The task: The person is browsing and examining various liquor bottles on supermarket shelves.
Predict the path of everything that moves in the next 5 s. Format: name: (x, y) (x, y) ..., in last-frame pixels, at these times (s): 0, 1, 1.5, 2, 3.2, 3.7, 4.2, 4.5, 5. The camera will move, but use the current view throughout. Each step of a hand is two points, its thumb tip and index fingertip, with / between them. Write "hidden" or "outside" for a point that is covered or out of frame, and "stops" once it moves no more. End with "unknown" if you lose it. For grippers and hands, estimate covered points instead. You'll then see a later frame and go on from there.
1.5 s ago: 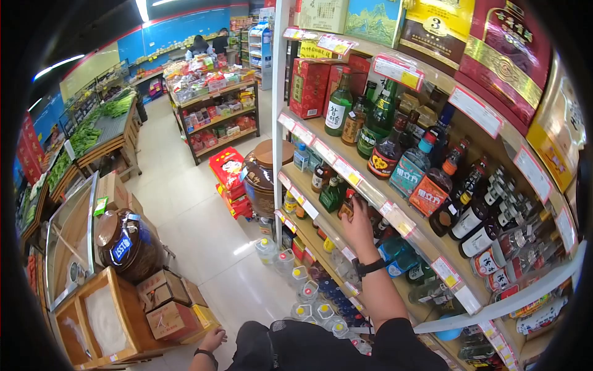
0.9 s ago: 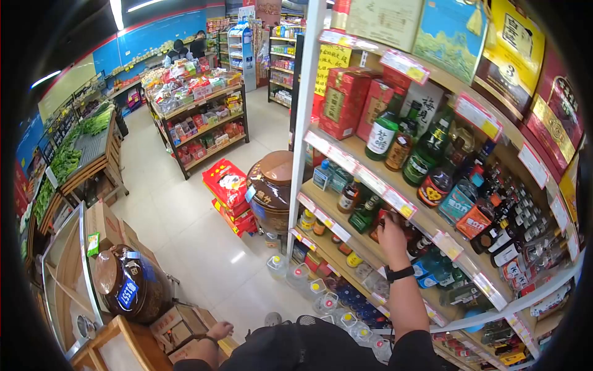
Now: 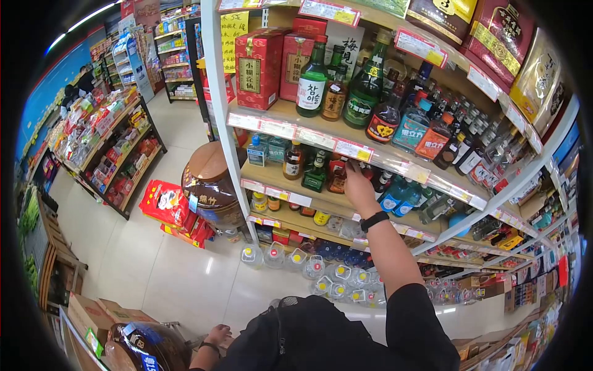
small flat amber liquor bottle with dark red cap: (338, 176) (339, 175) (350, 195) (290, 272) (365, 293) (409, 303) (413, 298) (410, 294) (404, 292)
left hand: (228, 328)/(229, 328) (224, 310)/(226, 310) (235, 281)/(238, 280) (282, 280)/(283, 255) (363, 303)/(359, 293) (408, 312)/(401, 302) (411, 307)/(405, 298) (408, 301)/(405, 293) (402, 298)/(401, 291)
right hand: (350, 178)/(348, 163) (343, 186)/(346, 178) (349, 202)/(356, 196) (305, 273)/(307, 264) (380, 288)/(385, 288) (423, 299)/(421, 301) (425, 293)/(424, 297) (424, 288)/(422, 294) (417, 287)/(415, 292)

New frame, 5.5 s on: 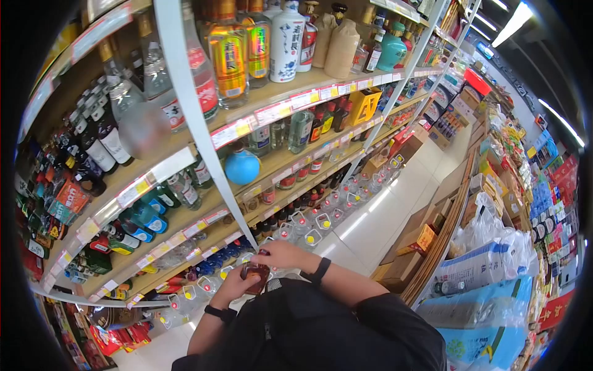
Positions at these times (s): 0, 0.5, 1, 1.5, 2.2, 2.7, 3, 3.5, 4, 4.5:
small flat amber liquor bottle with dark red cap: (256, 275) (285, 247) (270, 266) (281, 272) (337, 225) (336, 225) (340, 225) (341, 227) (335, 230) (329, 241)
left hand: (260, 278)/(258, 267) (268, 237)/(283, 237) (272, 268)/(268, 259) (283, 274)/(279, 264) (340, 228)/(330, 226) (339, 227)/(328, 224) (344, 228)/(332, 225) (344, 230)/(332, 227) (341, 232)/(330, 227) (336, 241)/(325, 237)
right hand: (253, 259)/(264, 259) (276, 215)/(288, 226) (265, 247)/(277, 246) (277, 258)/(288, 254) (338, 213)/(337, 209) (336, 212)/(334, 207) (338, 215)/(337, 211) (341, 215)/(339, 212) (339, 125)/(340, 122) (321, 119)/(323, 113)

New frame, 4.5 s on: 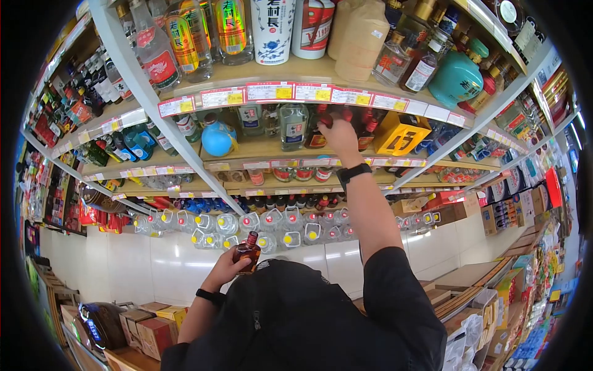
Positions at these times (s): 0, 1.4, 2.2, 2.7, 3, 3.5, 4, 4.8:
small flat amber liquor bottle with dark red cap: (246, 255) (244, 260) (237, 254) (248, 259) (258, 255) (307, 244) (365, 242) (326, 233)
left hand: (250, 260)/(249, 249) (247, 265)/(246, 255) (239, 257)/(242, 248) (251, 260)/(254, 252) (259, 255)/(263, 247) (309, 243)/(309, 236) (367, 243)/(367, 225) (328, 231)/(326, 224)
right hand: (320, 125)/(329, 119) (318, 119)/(331, 114) (303, 230)/(306, 227) (264, 250)/(270, 244) (267, 247)/(271, 242) (366, 203)/(363, 200) (353, 238)/(342, 236) (414, 139)/(420, 122)

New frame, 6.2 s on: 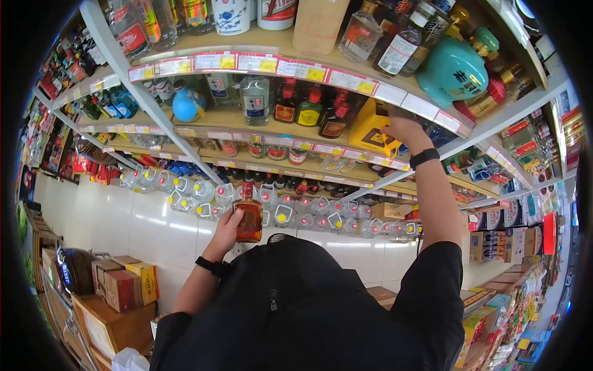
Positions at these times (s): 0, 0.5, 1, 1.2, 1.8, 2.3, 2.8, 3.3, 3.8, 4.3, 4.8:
small flat amber liquor bottle with dark red cap: (247, 218) (246, 222) (246, 223) (247, 224) (244, 224) (246, 226) (239, 230) (235, 228) (234, 230) (234, 225) (250, 184)
small green bottle with yellow label and red cap: (310, 110) (310, 110) (310, 110) (310, 110) (310, 110) (310, 110) (310, 110) (306, 112) (308, 122) (306, 126) (328, 145)
left hand: (239, 209)/(249, 207) (239, 212)/(247, 210) (241, 215)/(247, 214) (242, 215)/(248, 214) (240, 216)/(248, 214) (242, 218)/(249, 216) (234, 221)/(243, 219) (229, 221)/(237, 220) (228, 223)/(237, 221) (229, 217)/(237, 214) (250, 187)/(249, 168)
right hand: (385, 129)/(387, 99) (383, 130)/(391, 100) (348, 121)/(350, 103) (346, 119)/(347, 100) (344, 134)/(349, 129) (340, 119)/(344, 110) (338, 110)/(340, 96) (316, 100)/(315, 88) (311, 129)/(313, 118) (308, 135)/(312, 126) (338, 155)/(344, 144)

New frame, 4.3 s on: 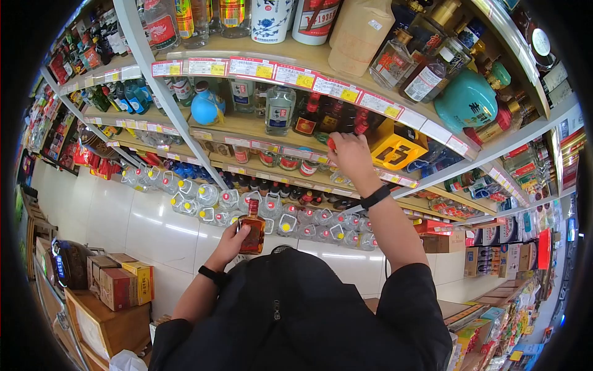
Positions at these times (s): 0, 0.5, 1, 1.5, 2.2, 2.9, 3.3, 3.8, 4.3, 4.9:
small flat amber liquor bottle with dark red cap: (250, 233) (271, 194) (328, 132) (330, 125) (331, 130) (332, 130) (332, 129) stops
small green bottle with yellow label and red cap: (326, 141) (349, 161) (373, 232) (371, 243) (368, 240) (365, 240) (364, 241) (368, 226) (340, 217) (326, 237)
left hand: (248, 225)/(254, 222) (275, 198)/(273, 178) (338, 141)/(333, 120) (339, 136)/(334, 116) (334, 134)/(343, 112) (341, 132)/(349, 114) (341, 130)/(351, 108) (357, 177)/(362, 165) (343, 225)/(340, 204) (337, 243)/(330, 234)
right hand: (331, 150)/(336, 142) (360, 172)/(366, 162) (384, 242)/(389, 236) (385, 255)/(389, 247) (382, 249)/(385, 242) (380, 248)/(382, 243) (380, 250)/(383, 244) (397, 224)/(394, 223) (371, 202)/(367, 204) (345, 220)/(349, 216)

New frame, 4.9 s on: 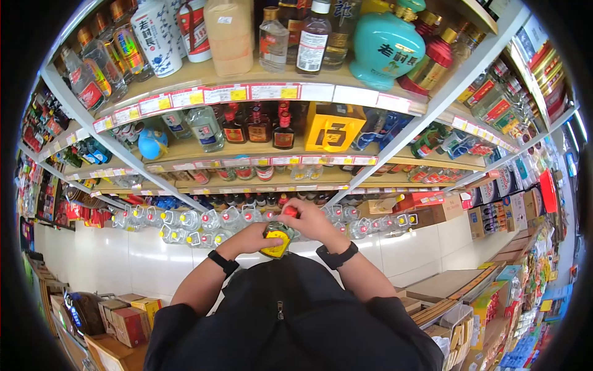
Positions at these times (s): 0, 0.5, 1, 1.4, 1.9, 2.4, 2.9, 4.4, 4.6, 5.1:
small green bottle with yellow label and red cap: (276, 238) (251, 248) (249, 251) (254, 256) (251, 216) (254, 142) (259, 140) stops
left hand: (282, 242)/(280, 234) (256, 250)/(254, 245) (249, 254)/(247, 249) (256, 261)/(251, 253) (221, 235)/(219, 214) (186, 262)/(186, 255) (177, 280)/(177, 279) (190, 279)/(192, 279) (198, 283)/(199, 282) (199, 299)/(199, 300)
right hand: (279, 218)/(286, 213) (340, 152)/(344, 141) (278, 208)/(278, 196) (253, 237)/(256, 229) (247, 213)/(254, 202) (245, 142)/(252, 131) (252, 136)/(256, 121) (266, 192)/(267, 184) (276, 208)/(277, 204) (266, 227)/(267, 223)

